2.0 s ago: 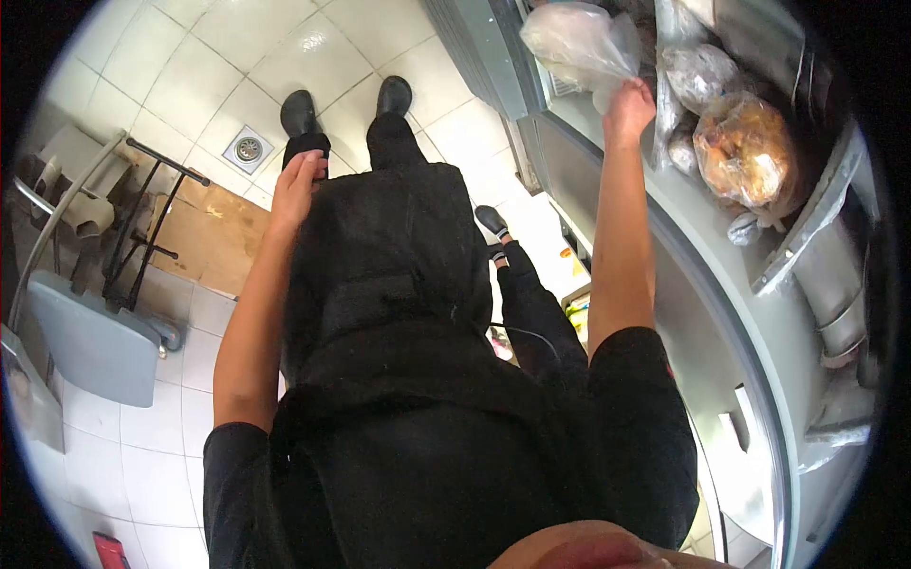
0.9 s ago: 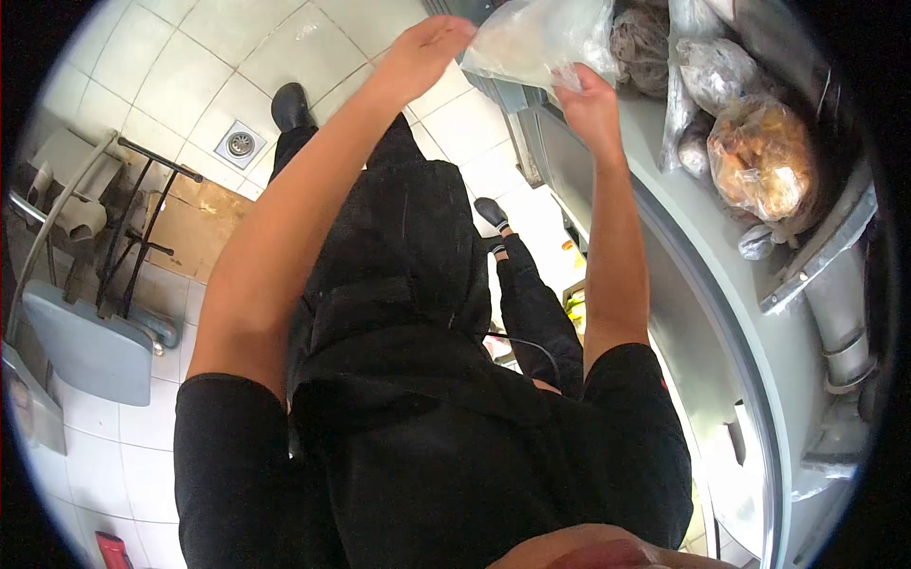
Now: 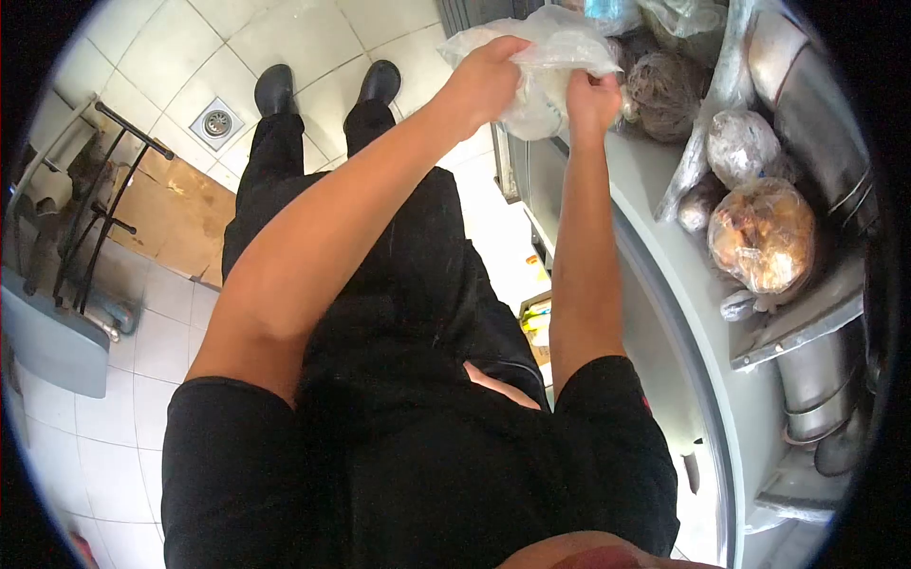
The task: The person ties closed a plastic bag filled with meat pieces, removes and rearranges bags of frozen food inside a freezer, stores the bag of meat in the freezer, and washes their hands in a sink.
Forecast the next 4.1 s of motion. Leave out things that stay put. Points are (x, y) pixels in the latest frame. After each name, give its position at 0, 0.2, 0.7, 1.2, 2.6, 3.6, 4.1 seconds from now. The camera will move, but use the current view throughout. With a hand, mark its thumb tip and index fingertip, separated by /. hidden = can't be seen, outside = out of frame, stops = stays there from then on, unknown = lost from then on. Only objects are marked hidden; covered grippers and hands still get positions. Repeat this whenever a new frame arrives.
white translucent plastic bag of pale frozen food: (538, 64) (518, 48) (405, 67) (384, 82) (354, 85) (313, 93) (294, 97)
knotted clear bag of brown frozen food: (663, 94) (663, 94) (663, 94) (663, 94) (644, 87) (427, 97) (574, 85)
left hand: (517, 71)/(531, 47) (498, 63)/(507, 22) (412, 95)/(437, 83) (381, 112)/(405, 103) (350, 116)/(368, 104) (303, 120)/(314, 110) (283, 127)/(294, 116)
right hand: (576, 66)/(581, 67) (543, 81)/(540, 74) (531, 48)/(532, 34) outside (673, 107)/(689, 118) (495, 124)/(500, 112) (566, 157)/(569, 141)

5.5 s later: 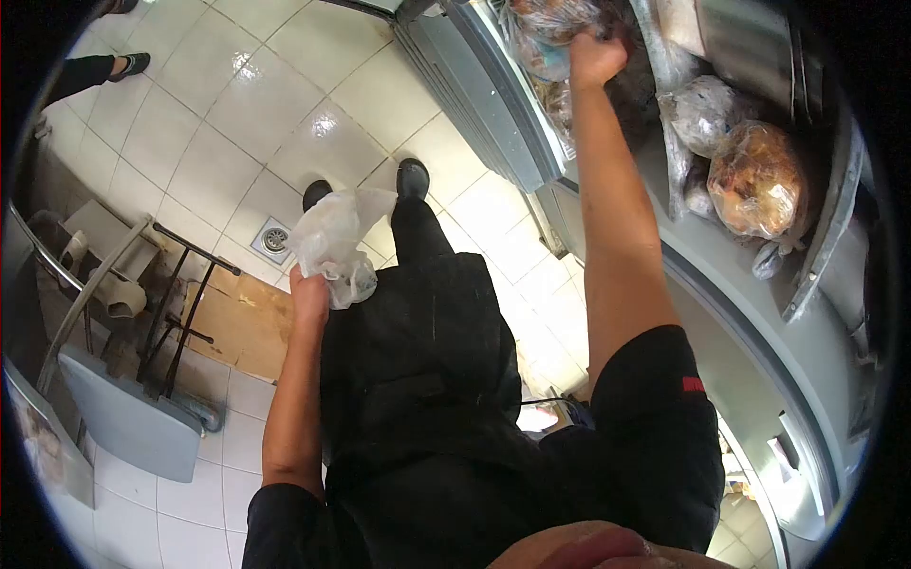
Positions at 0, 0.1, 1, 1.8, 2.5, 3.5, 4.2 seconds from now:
white translucent plastic bag of pale frozen food: (335, 235) (340, 230) (351, 204) (396, 258) (607, 521) hidden hidden
left hand: (323, 270)/(327, 252) (328, 265)/(335, 248) (345, 237)/(357, 216) (431, 333)/(443, 316) unknown
right hand: (592, 23)/(610, 22) (600, 16)/(614, 12) (547, 99)/(572, 89) (356, 292)/(352, 213) (558, 563)/(566, 555) unknown

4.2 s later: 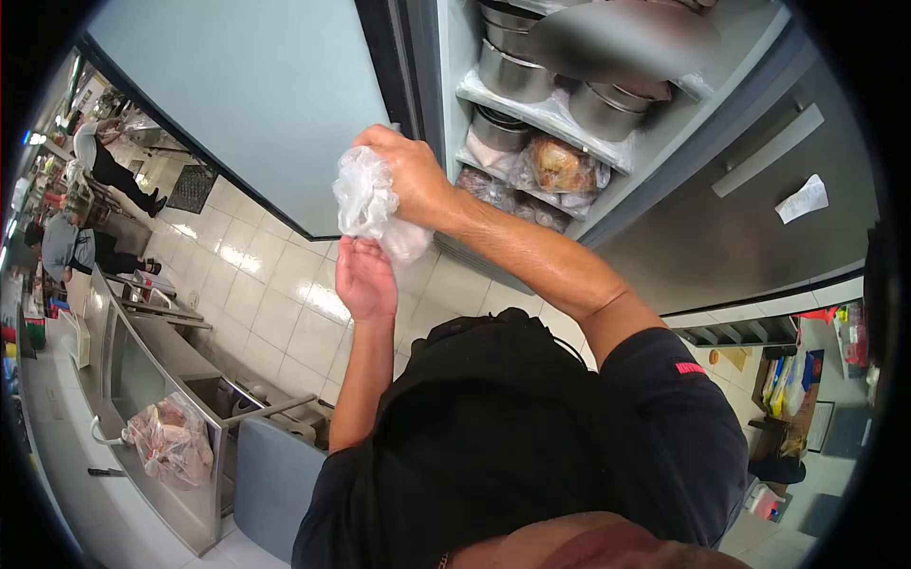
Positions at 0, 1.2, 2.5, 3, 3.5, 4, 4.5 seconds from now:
white translucent plastic bag of pale frozen food: (382, 206) (401, 202) (554, 119) (542, 182) (551, 96) (568, 86) (577, 82)
left hand: (341, 254)/(355, 232) (393, 224)/(375, 203) (465, 228)/(458, 204) (503, 216)/(479, 165) (543, 134)/(522, 96) (557, 111)/(552, 87) (569, 115)/(564, 92)
right hand: (356, 189)/(357, 170) (417, 257)/(440, 190) (571, 153)/(552, 140) (559, 199)/(537, 178) (577, 108)/(577, 106) (570, 107)/(601, 93) (585, 122)/(596, 96)

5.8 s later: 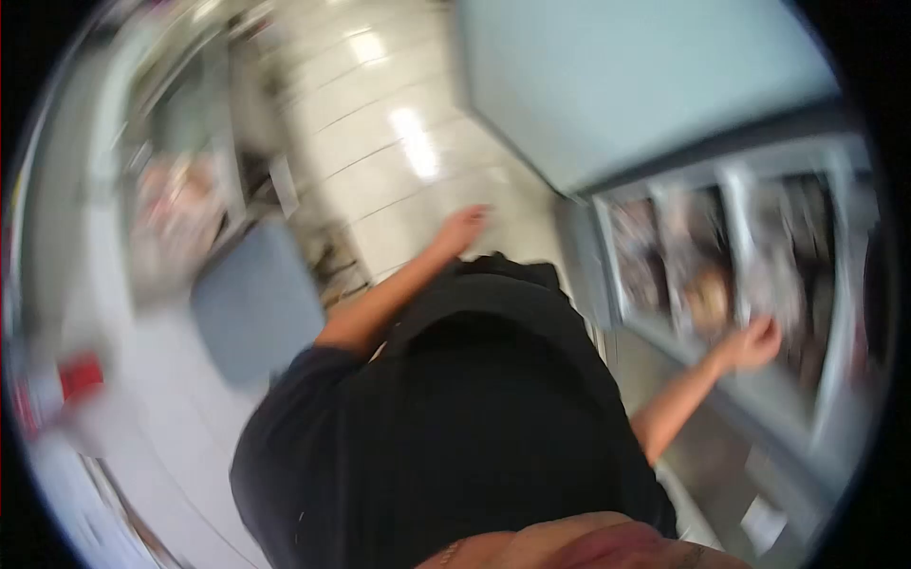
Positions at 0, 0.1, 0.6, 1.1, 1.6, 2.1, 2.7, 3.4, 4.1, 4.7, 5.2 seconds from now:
large tied clear bag of meat pieces: (178, 211) (178, 211) (178, 211) (178, 211) (182, 216) (183, 213) (211, 190) (226, 188) (247, 210) (271, 190) (483, 226)
left hand: (484, 221)/(485, 210) (490, 217)/(491, 206) (336, 201)/(333, 193) (153, 255)/(141, 257) (161, 272)/(170, 269) (158, 257)/(169, 248) (160, 211)/(178, 203) (168, 215)/(184, 197) (187, 202)/(207, 193) (245, 128)/(264, 134) (516, 150)/(518, 168)
right hand: (766, 308)/(770, 314) (709, 268)/(712, 265) (516, 175)/(518, 169) (260, 123)/(260, 142) (185, 170)/(194, 169) (177, 171)/(190, 172) (238, 144)/(244, 166) (245, 139)/(241, 154) (283, 156)/(274, 165) (306, 187)/(301, 179) (503, 284)/(508, 258)

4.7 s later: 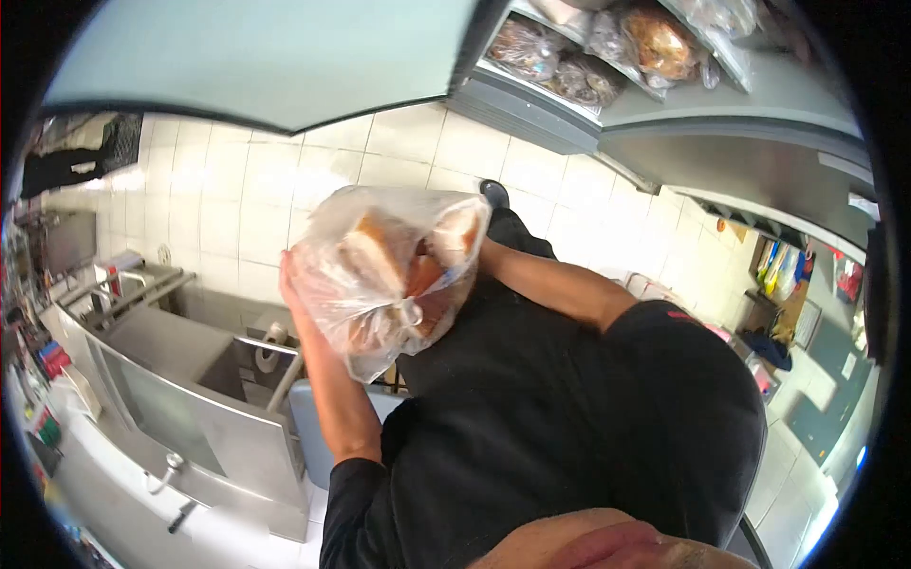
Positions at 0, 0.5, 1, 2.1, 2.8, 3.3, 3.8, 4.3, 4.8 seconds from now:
large tied clear bag of meat pieces: (390, 270) (568, 125) (588, 91) (603, 79) (586, 79) (579, 74) (579, 74) hidden hidden
left hand: (286, 261)/(307, 246) (549, 53)/(555, 65) (584, 72)/(574, 57) (596, 59)/(586, 55) (586, 71)/(577, 48) (400, 166)/(393, 151) (202, 192)/(218, 183) (112, 274)/(123, 268) (79, 341)/(88, 333)
right hand: (437, 226)/(420, 227) (610, 153)/(594, 133) (627, 103)/(617, 86) (602, 78)/(631, 81) (608, 74)/(627, 72) (386, 218)/(386, 215) (194, 264)/(203, 240) (125, 324)/(128, 305) (95, 369)/(98, 351)

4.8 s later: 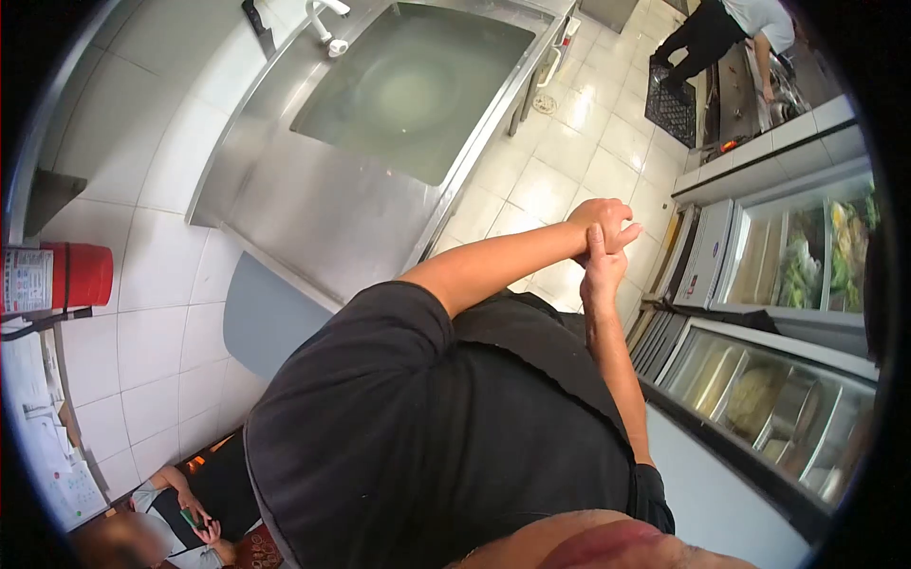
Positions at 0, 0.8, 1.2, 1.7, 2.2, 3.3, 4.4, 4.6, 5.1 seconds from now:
left hand: (636, 230)/(624, 222) (418, 98)/(411, 98) (398, 112)/(393, 111) (410, 77)/(405, 81) (421, 73)/(414, 77) (471, 49)/(461, 35) (550, 315)/(544, 324) (551, 332)/(547, 338) (512, 360)/(510, 363)
right hand: (595, 227)/(598, 220) (513, 37)/(514, 36) (484, 38)/(484, 37) (403, 63)/(405, 68) (401, 67)/(404, 67) (449, 37)/(446, 41) (508, 62)/(502, 59) (506, 66)/(503, 63) (442, 187)/(431, 186)

